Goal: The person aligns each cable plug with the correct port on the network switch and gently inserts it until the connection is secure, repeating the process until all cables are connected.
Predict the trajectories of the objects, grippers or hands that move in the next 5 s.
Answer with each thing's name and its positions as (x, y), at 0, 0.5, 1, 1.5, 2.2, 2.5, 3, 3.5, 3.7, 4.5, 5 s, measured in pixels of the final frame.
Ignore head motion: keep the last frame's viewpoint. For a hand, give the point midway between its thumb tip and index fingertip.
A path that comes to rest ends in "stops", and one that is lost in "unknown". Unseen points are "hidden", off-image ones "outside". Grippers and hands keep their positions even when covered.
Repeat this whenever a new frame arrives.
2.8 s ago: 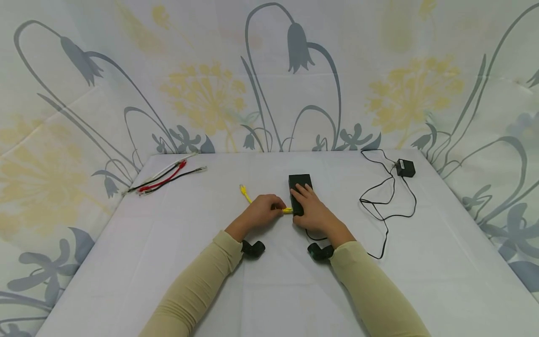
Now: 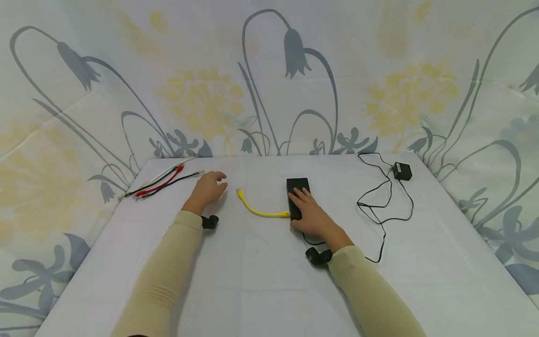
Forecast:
short black ethernet cable: (173, 182) (173, 182) (173, 182) (172, 182) (170, 187) (170, 187) (171, 187) (171, 187) (172, 187) (176, 194) (179, 196)
left hand: (230, 180) (217, 177) (209, 174) (206, 175) (204, 176) (203, 178) (204, 183) (204, 181) (205, 181) (208, 179) (212, 177)

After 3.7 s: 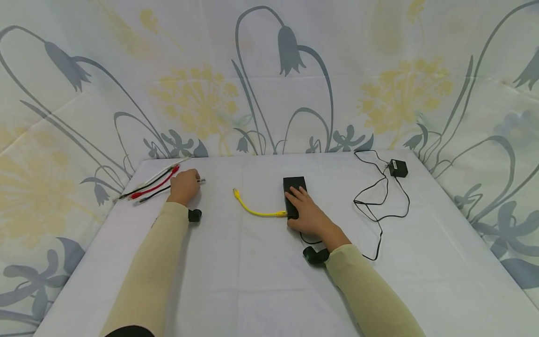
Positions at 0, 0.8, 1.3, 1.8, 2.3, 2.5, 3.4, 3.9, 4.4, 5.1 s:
short black ethernet cable: (167, 188) (171, 195) (174, 197) (179, 195) (186, 194) (188, 193) (200, 191) (204, 189) (208, 188) (216, 190)
left hand: (200, 182) (204, 179) (208, 178) (216, 176) (225, 177) (227, 178) (237, 181) (242, 183) (246, 183) (252, 186)

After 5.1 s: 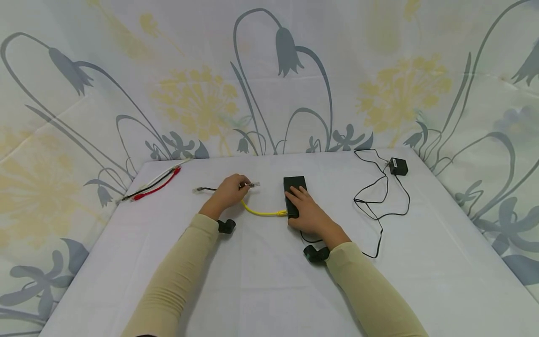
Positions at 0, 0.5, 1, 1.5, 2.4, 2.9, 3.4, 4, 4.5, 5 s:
short black ethernet cable: (216, 190) (220, 191) (225, 192) (230, 195) (235, 200) (237, 203) stops
left hand: (253, 186) (258, 187) (263, 191) (267, 194) (273, 201) (275, 205) (277, 207) stops

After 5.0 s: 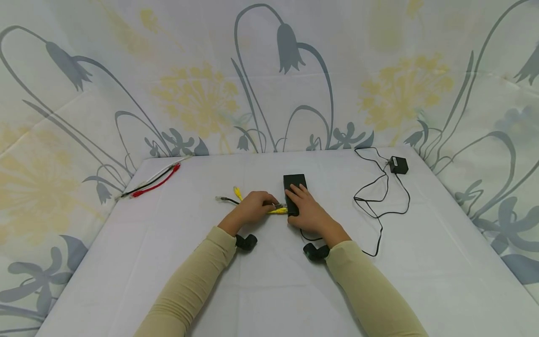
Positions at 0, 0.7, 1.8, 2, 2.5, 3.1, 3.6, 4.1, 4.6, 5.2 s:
left hand: (279, 205) (280, 205) (281, 204) (281, 205) (281, 205) (277, 206) (270, 205) (260, 198) (246, 190) (225, 183)

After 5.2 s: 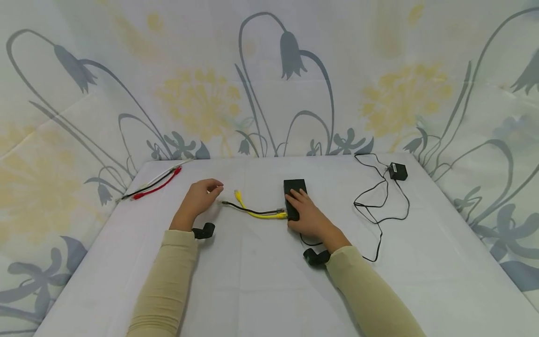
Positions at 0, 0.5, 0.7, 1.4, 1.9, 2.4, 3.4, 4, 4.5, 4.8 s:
short red ethernet cable: (161, 186) (161, 186) (161, 186) (161, 186) (161, 186) (155, 190) (163, 191) (168, 193) (171, 192) (175, 192)
left hand: (226, 186) (206, 180) (200, 180) (187, 184) (186, 185) (186, 185) (187, 185) (190, 187) (194, 187) (198, 186)

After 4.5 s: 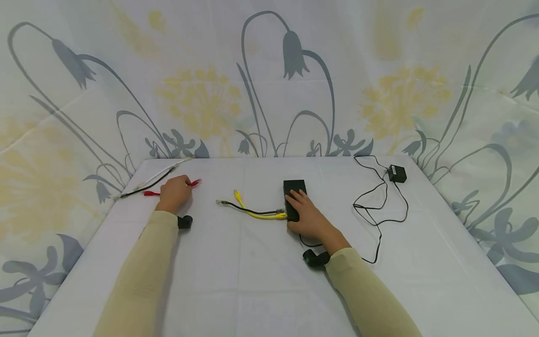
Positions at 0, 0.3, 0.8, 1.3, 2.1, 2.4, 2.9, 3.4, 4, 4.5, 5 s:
short red ethernet cable: (172, 192) (176, 191) (183, 191) (189, 190) (201, 188) (204, 188) (213, 189) (220, 188) (228, 188) (236, 189) (241, 191)
left hand: (193, 186) (198, 185) (207, 182) (214, 182) (225, 183) (230, 184) (237, 186) (242, 186) (250, 187) (258, 190) (263, 193)

